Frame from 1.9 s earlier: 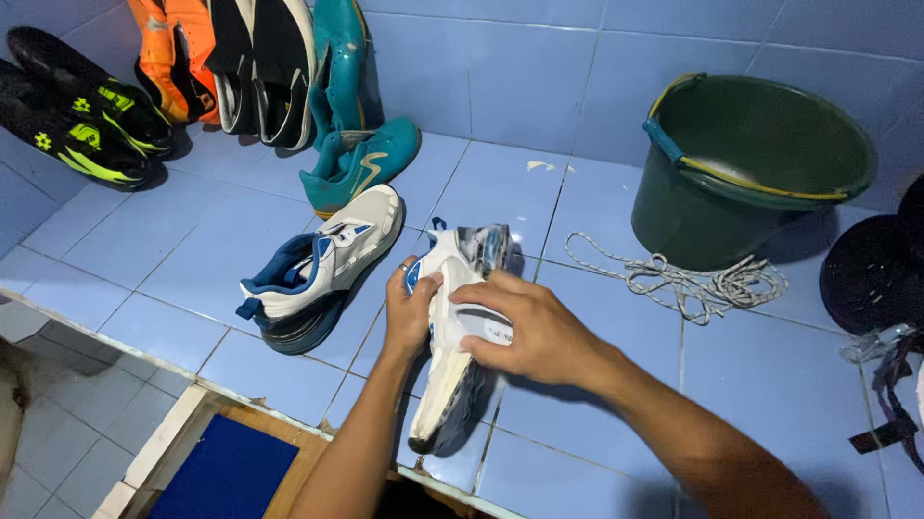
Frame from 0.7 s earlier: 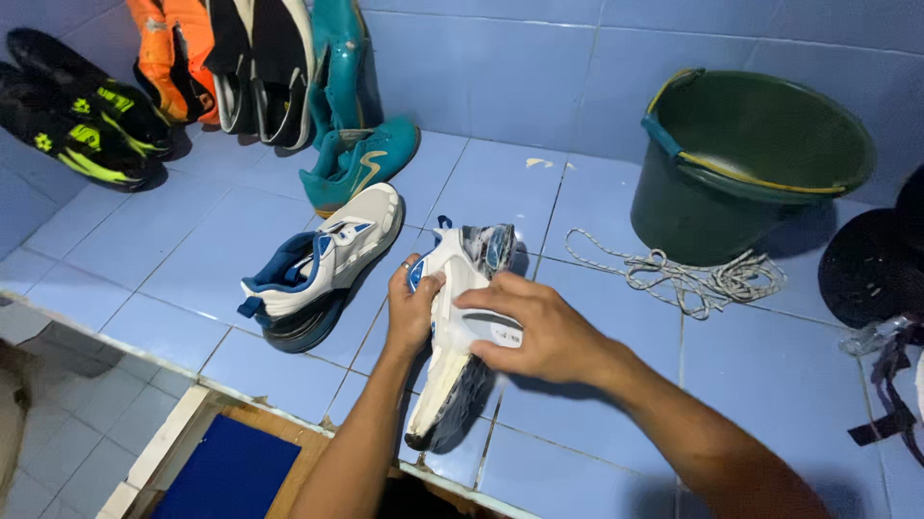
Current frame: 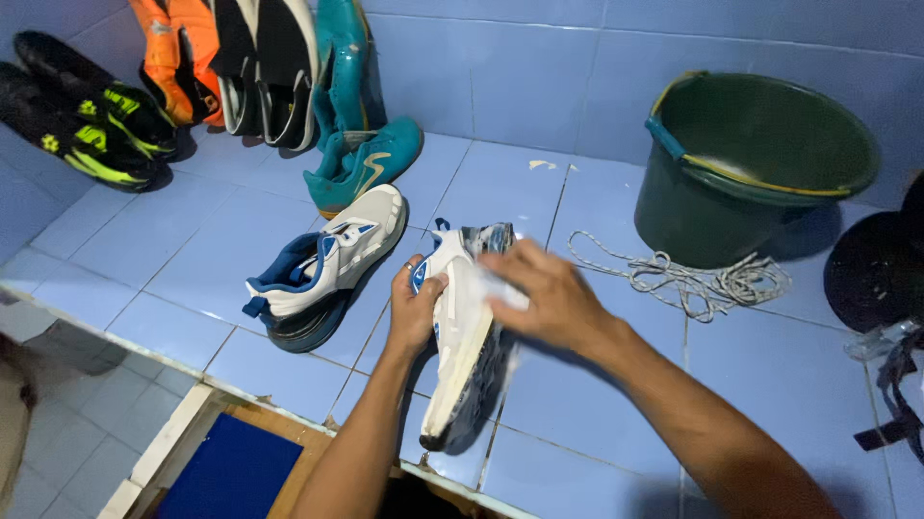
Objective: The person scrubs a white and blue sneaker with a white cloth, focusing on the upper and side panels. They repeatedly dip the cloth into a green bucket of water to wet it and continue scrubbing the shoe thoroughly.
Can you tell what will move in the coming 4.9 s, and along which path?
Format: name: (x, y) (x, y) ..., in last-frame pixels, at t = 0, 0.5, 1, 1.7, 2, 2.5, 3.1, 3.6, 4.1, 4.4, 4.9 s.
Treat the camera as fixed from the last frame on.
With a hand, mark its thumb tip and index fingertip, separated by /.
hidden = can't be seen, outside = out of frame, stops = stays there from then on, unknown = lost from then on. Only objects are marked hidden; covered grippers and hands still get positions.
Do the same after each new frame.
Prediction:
small white scrub brush: (501, 288) (500, 332) (497, 334) (496, 335) (492, 344) (511, 294) (499, 320) (500, 318) (500, 316) (493, 332) (511, 289)
right hand: (495, 301)/(478, 263) (486, 353)/(470, 305) (487, 352)/(462, 309) (488, 346)/(465, 302) (482, 359)/(457, 317) (501, 310)/(487, 270) (484, 334)/(465, 292) (489, 332)/(470, 292) (486, 331)/(466, 286) (476, 351)/(459, 308) (499, 304)/(488, 261)

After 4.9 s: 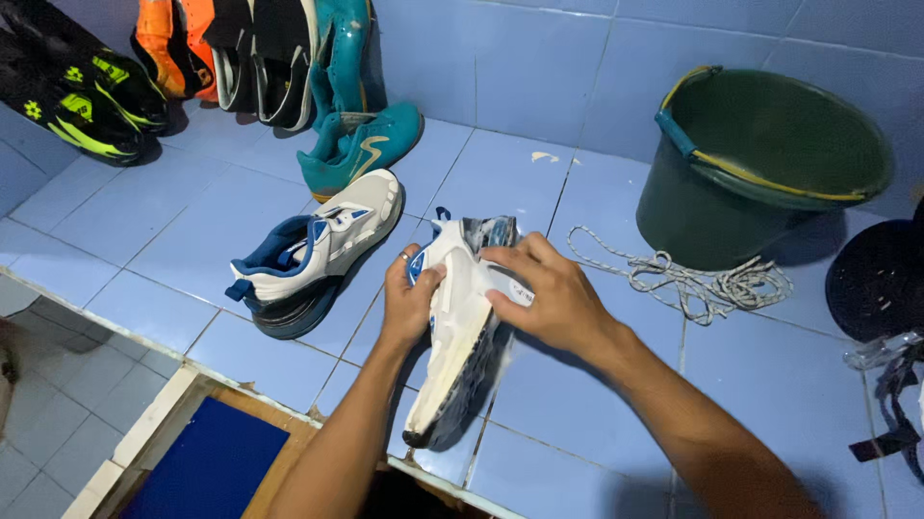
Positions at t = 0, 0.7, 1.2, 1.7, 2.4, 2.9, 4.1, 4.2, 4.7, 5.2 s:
white and blue sneaker: (456, 323) (456, 324) (453, 325) (451, 321) (457, 323) (455, 326) (465, 322) (464, 323) (471, 319) (477, 321)
small white scrub brush: (505, 284) (497, 307) (493, 310) (475, 350) (501, 290) (489, 318) (491, 256) (489, 289) (520, 296) (520, 341)
right hand: (492, 298)/(482, 253) (487, 323)/(469, 281) (483, 317)/(462, 282) (462, 363)/(436, 326) (492, 300)/(477, 264) (476, 340)/(456, 297) (483, 285)/(467, 253) (483, 301)/(465, 268) (503, 312)/(483, 269) (511, 354)/(488, 312)

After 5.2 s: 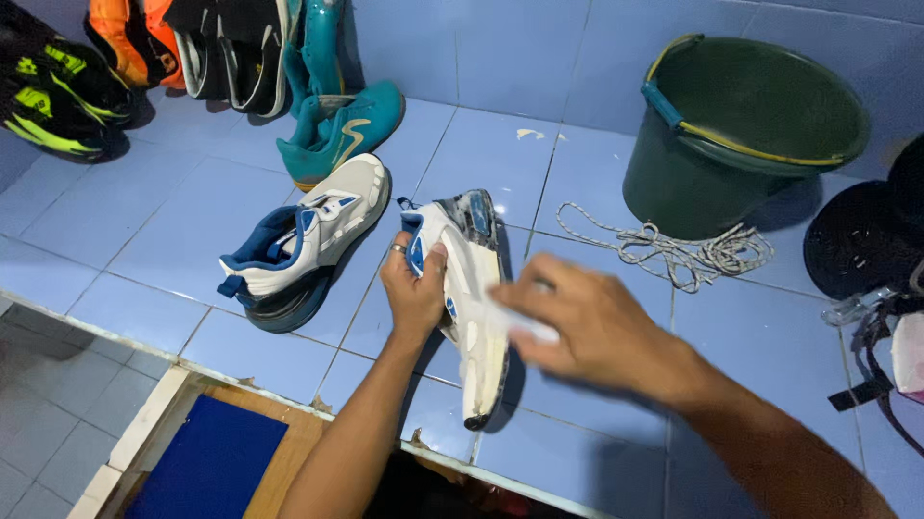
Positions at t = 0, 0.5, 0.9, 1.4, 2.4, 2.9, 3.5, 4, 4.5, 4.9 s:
small white scrub brush: (523, 320) (508, 296) (514, 293) (494, 269) (477, 214) (469, 241) (464, 259) (465, 222) (467, 277) (454, 240)
left hand: (437, 246)/(426, 257) (436, 248)/(427, 260) (432, 248)/(421, 258) (436, 251)/(425, 262) (446, 251)/(433, 259) (443, 243)/(440, 250) (418, 233)/(433, 239) (422, 233)/(440, 237) (408, 223)/(444, 239) (413, 240)/(447, 261)
right hand: (514, 333)/(490, 293) (504, 311)/(479, 274) (501, 310)/(482, 262) (492, 280)/(467, 243) (473, 230)/(462, 189) (464, 256)/(445, 215) (462, 281)/(442, 241) (455, 245)/(446, 205) (468, 306)/(446, 274) (446, 257)/(432, 226)

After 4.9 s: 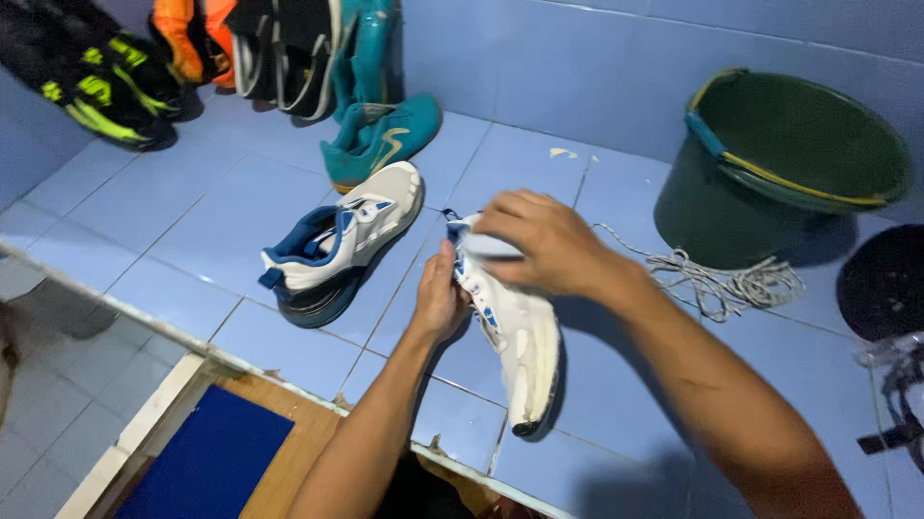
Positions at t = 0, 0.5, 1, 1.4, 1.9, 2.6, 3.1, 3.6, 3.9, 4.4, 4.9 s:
white and blue sneaker: (517, 317) (512, 309) (513, 307) (514, 313) (517, 308) (513, 305) (537, 300) (552, 291) (530, 292) (526, 296) (524, 297)
small white scrub brush: (492, 248) (510, 318) (511, 339) (494, 231) (496, 217) (606, 289) (670, 339) (645, 270) (565, 251) (541, 237) (545, 237)
left hand: (446, 247)/(477, 269) (455, 245)/(474, 265) (458, 245)/(472, 268) (453, 243)/(472, 266) (458, 240)/(481, 260) (464, 295)/(468, 294) (522, 326)/(517, 320) (534, 307)/(560, 217) (519, 313)/(513, 245) (510, 299)/(502, 276) (514, 308)/(505, 279)
right hand: (483, 264)/(472, 233) (521, 334)/(483, 314) (527, 361)/(485, 329) (484, 255)/(483, 211) (489, 239)/(482, 195) (591, 314)/(585, 266) (646, 352)/(661, 304) (624, 258)/(637, 223) (566, 270)/(558, 232) (534, 245)/(526, 206) (540, 246)/(536, 211)

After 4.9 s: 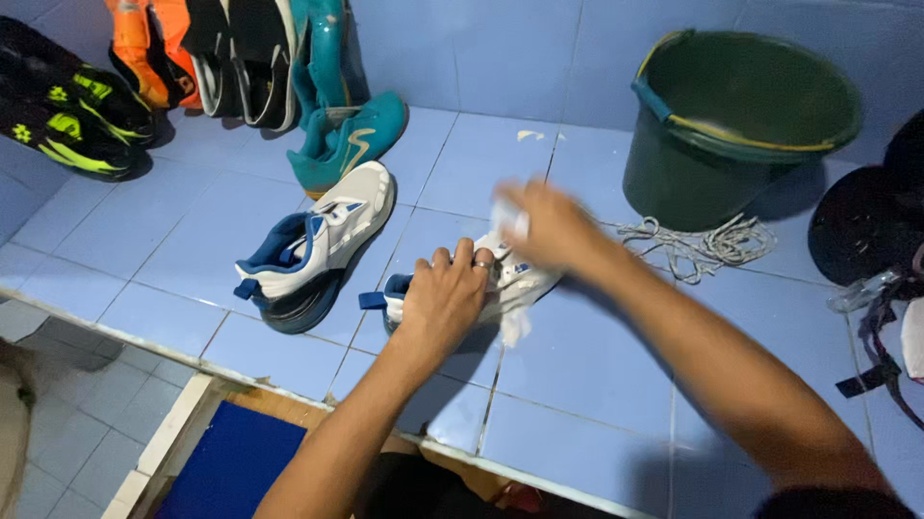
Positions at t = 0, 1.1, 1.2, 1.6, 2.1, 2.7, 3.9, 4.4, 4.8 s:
white and blue sneaker: (494, 280) (481, 278) (480, 270) (476, 283) (475, 280) (464, 283) stops
small white scrub brush: (510, 219) (499, 240) (523, 208) (485, 219) (484, 207) (502, 230) (506, 197) (516, 194) (497, 244)
left hand: (486, 292)/(474, 264) (456, 268)/(460, 257) (455, 266)/(460, 257) (459, 270)/(461, 258) (457, 271)/(462, 256) (441, 317)/(450, 249) (431, 317)/(400, 280) stops
right hand: (504, 228)/(498, 195) (496, 257)/(487, 220) (524, 214)/(518, 183) (482, 229)/(471, 196) (482, 211)/(473, 180) (501, 244)/(488, 212) (502, 199)/(490, 169) (519, 200)/(506, 176) (496, 255)/(481, 224)

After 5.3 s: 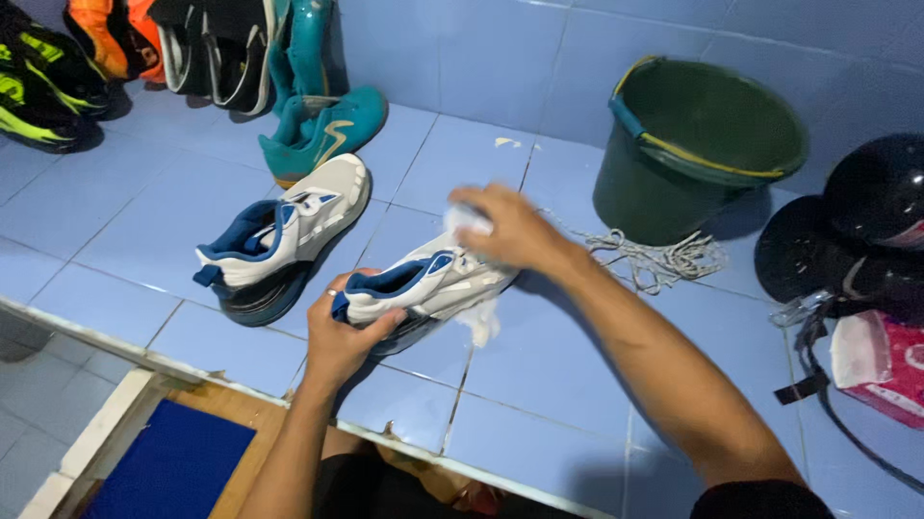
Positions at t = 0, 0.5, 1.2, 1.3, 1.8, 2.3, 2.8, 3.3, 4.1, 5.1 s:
white and blue sneaker: (430, 285) (433, 281) (437, 280) (437, 279) (434, 283) (438, 284) (436, 282) (421, 291) (433, 284) (364, 255)
small white scrub brush: (466, 223) (487, 201) (495, 205) (480, 192) (484, 204) (491, 204) (487, 204) (433, 271) (477, 231) (542, 246)
left hand: (404, 314)/(374, 276) (404, 314)/(376, 276) (403, 312)/(377, 277) (406, 312)/(378, 277) (404, 313)/(379, 277) (407, 314)/(380, 277) (405, 313)/(376, 273) (405, 311)/(378, 269) (408, 314)/(384, 266) (320, 288)/(314, 269)
right hand: (459, 231)/(449, 192) (482, 207)/(474, 173) (495, 212)/(483, 185) (476, 203)/(474, 163) (481, 215)/(475, 182) (487, 214)/(476, 185) (486, 207)/(478, 183) (420, 283)/(413, 241) (465, 242)/(463, 205) (529, 253)/(530, 215)

